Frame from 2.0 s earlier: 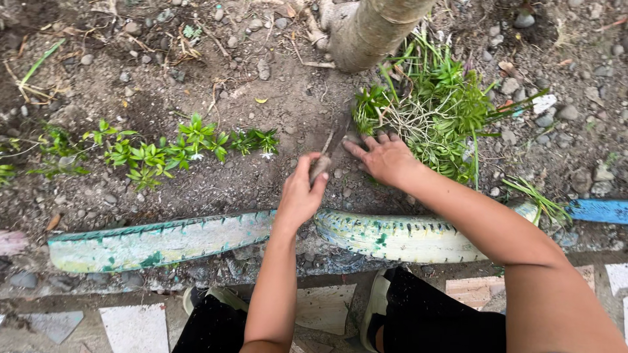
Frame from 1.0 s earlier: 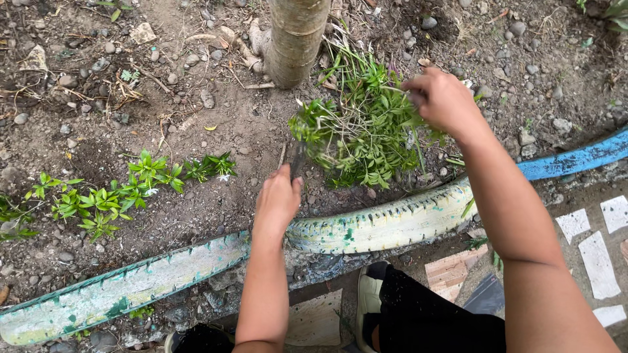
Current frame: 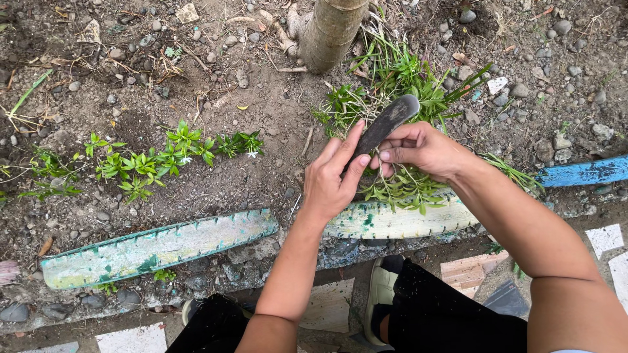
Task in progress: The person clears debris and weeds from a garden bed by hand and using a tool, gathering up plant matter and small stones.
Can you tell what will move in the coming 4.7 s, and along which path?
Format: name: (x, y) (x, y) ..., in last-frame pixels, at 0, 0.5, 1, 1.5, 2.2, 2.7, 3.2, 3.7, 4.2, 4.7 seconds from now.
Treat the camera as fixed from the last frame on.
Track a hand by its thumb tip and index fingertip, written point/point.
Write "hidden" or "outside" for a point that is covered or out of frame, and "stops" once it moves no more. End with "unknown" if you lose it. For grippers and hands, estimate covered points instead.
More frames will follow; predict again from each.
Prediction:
dark-bladed knife with wooden handle: (373, 135) (376, 129) (363, 119) (375, 150) (373, 144) (376, 138) (368, 131) (382, 148) (374, 138) (381, 143)
leafy green plant cutting: (404, 186) (405, 191) (413, 184) (432, 180) (420, 186) (396, 189) (393, 190) (389, 184) (403, 194) (412, 198)
left hand: (366, 157)/(359, 121) (373, 150)/(364, 120) (358, 146)/(362, 121) (374, 166)/(366, 125) (373, 164)/(367, 124) (378, 157)/(360, 112) (368, 152)/(363, 121) (383, 168)/(374, 121) (369, 160)/(368, 128) (374, 168)/(373, 132)
right hand: (384, 156)/(373, 153) (386, 157)/(374, 152) (388, 154)/(372, 139) (401, 156)/(386, 146) (393, 157)/(380, 151) (387, 155)/(388, 155) (384, 153)/(377, 144) (390, 161)/(384, 155) (389, 167)/(383, 161) (395, 159)/(387, 158)

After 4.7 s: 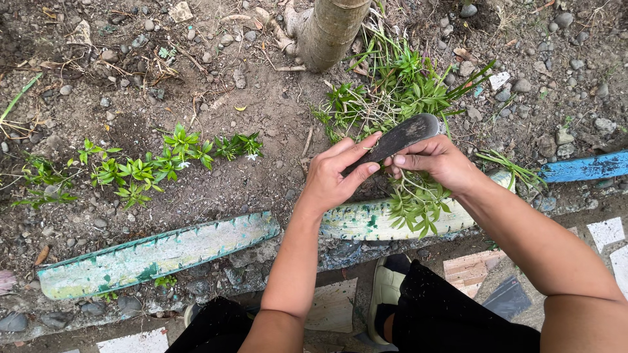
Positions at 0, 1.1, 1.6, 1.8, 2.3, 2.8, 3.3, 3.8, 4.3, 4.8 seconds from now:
dark-bladed knife with wooden handle: (386, 146) (365, 130) (352, 130) (358, 145) (360, 149) (367, 133) (331, 186) (315, 191) stops
leafy green plant cutting: (416, 199) (410, 191) (393, 187) (393, 188) (398, 190) (407, 179) (381, 156) (315, 112) (255, 80) (275, 127)
left hand: (377, 170)/(376, 133) (361, 151)/(361, 126) (351, 159)/(342, 124) (357, 167)/(347, 128) (358, 167)/(354, 134) (369, 155)/(355, 132) (338, 191)/(339, 170) (343, 157)/(339, 140) (275, 104)/(275, 97) (275, 145)/(270, 139)
right hand: (397, 159)/(390, 158) (391, 162)/(386, 156) (378, 147)/(368, 154) (372, 151)/(364, 160) (373, 154)/(365, 164) (375, 146)/(373, 161) (391, 113)/(386, 110) (349, 108)/(354, 104) (288, 120)/(292, 114) (296, 144)/(290, 137)

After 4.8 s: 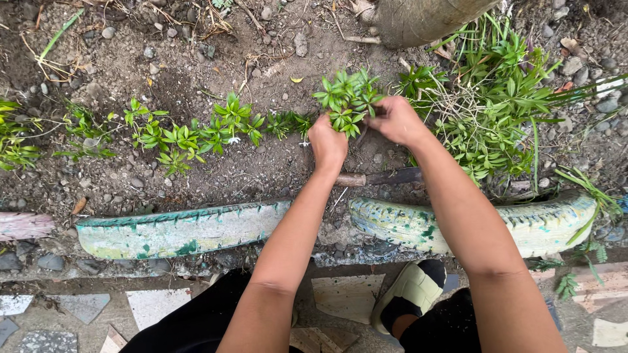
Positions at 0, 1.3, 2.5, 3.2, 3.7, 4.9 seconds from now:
leafy green plant cutting: (348, 99) (340, 122) (351, 106) (358, 104) (349, 112) (349, 110)
left hand: (345, 121)/(340, 112) (313, 72)/(313, 64) (342, 95)/(341, 84) (334, 81)/(330, 73) (326, 63)/(321, 55) (346, 181)/(354, 175)
right hand: (367, 123)/(362, 112) (352, 125)/(352, 113) (361, 113)/(362, 104) (357, 119)/(354, 102) (359, 120)/(354, 110) (356, 123)/(362, 105)

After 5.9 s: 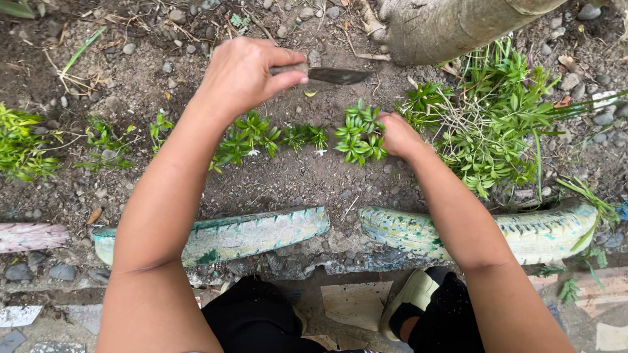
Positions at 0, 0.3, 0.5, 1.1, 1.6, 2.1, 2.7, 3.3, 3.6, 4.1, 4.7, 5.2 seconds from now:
dark-bladed knife with wooden handle: (314, 74) (306, 77) (308, 61) (316, 94) (319, 72) (299, 79) (320, 58) (341, 75) (332, 55) (329, 82) (329, 89) (316, 86)
leafy green plant cutting: (361, 132) (358, 129) (358, 130) (358, 130) (358, 134) (362, 131) (357, 131) (358, 130) (360, 129) (358, 129) (360, 119) (361, 117)
left hand: (303, 81)/(299, 60) (305, 81)/(301, 61) (297, 65)/(290, 45) (320, 97)/(317, 80) (318, 75)/(318, 56) (289, 78)/(286, 56) (316, 69)/(311, 47) (339, 77)/(340, 55) (330, 62)/(327, 41) (323, 88)/(322, 70) (320, 100)/(316, 82) (304, 97)/(305, 76)
right hand: (373, 139)/(367, 127) (379, 137)/(373, 119) (379, 138)/(371, 124) (377, 141)/(375, 128) (374, 138)/(376, 129) (373, 137)/(376, 126) (375, 140)/(374, 128) (378, 137)/(377, 127) (373, 138)/(375, 126) (373, 138)/(376, 126) (367, 132)/(370, 114) (375, 176)/(374, 170)

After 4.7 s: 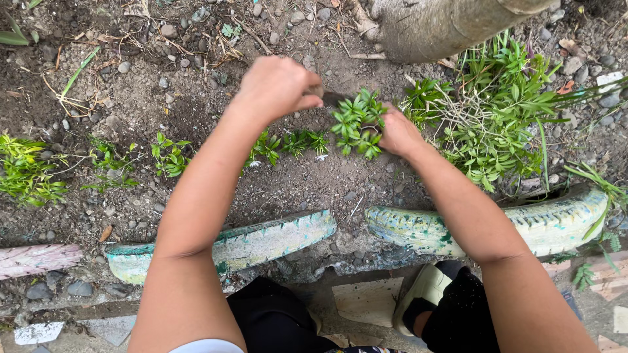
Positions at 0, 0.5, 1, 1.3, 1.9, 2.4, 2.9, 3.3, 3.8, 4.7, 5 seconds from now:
dark-bladed knife with wooden handle: (326, 97) (312, 96) (303, 108) (308, 108) (292, 103) (302, 93) (322, 101) (330, 110) (332, 122) (328, 132) (315, 132)
leafy green plant cutting: (359, 123) (360, 123) (360, 123) (361, 121) (360, 138) (360, 138) (363, 140) (364, 133) stops
left hand: (318, 109)/(313, 92) (302, 108)/(301, 87) (295, 115)/(297, 97) (303, 111)/(303, 93) (279, 108)/(279, 86) (289, 99)/(291, 80) (311, 114)/(321, 91) (323, 123)/(331, 104) (325, 135)/(330, 117) (324, 151)/(317, 138) (303, 152)/(299, 132)
right hand: (368, 135)/(369, 117) (379, 180)/(377, 174) (370, 165)/(368, 154) (374, 135)/(387, 107) (368, 136)/(362, 125) (370, 135)/(365, 125) (376, 137)/(361, 125) (372, 133)/(361, 110) (368, 190)/(384, 155) (386, 148)/(387, 131) (383, 153)/(390, 136)

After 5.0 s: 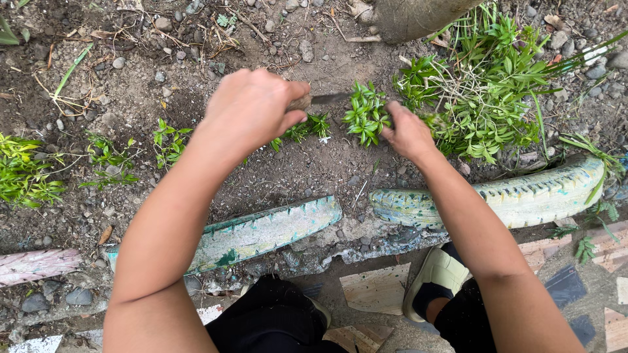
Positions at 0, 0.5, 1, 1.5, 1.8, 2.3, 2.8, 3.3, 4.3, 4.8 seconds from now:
dark-bladed knife with wooden handle: (314, 99) (307, 165) (320, 151) (315, 133) (308, 74) (296, 89) (308, 93) (316, 110) (331, 97) (417, 123)
leafy green plant cutting: (367, 113) (367, 113) (367, 113) (364, 110) (358, 110) (352, 114) stops
left hand: (303, 121)/(298, 101) (288, 176)/(299, 163) (296, 174)/(312, 154) (300, 143)/(317, 131) (301, 94)/(294, 73) (291, 110)/(281, 93) (303, 108)/(301, 90) (310, 124)/(307, 109) (322, 97)/(323, 92) (411, 142)/(409, 117)
right hand: (381, 130)/(387, 112) (365, 177)/(361, 169) (397, 156)/(383, 151) (381, 144)/(372, 110) (368, 141)/(364, 117) (361, 145)/(366, 122) (372, 147)/(387, 131) (379, 131)/(372, 109) (381, 129)/(373, 101) (464, 135)/(469, 134)

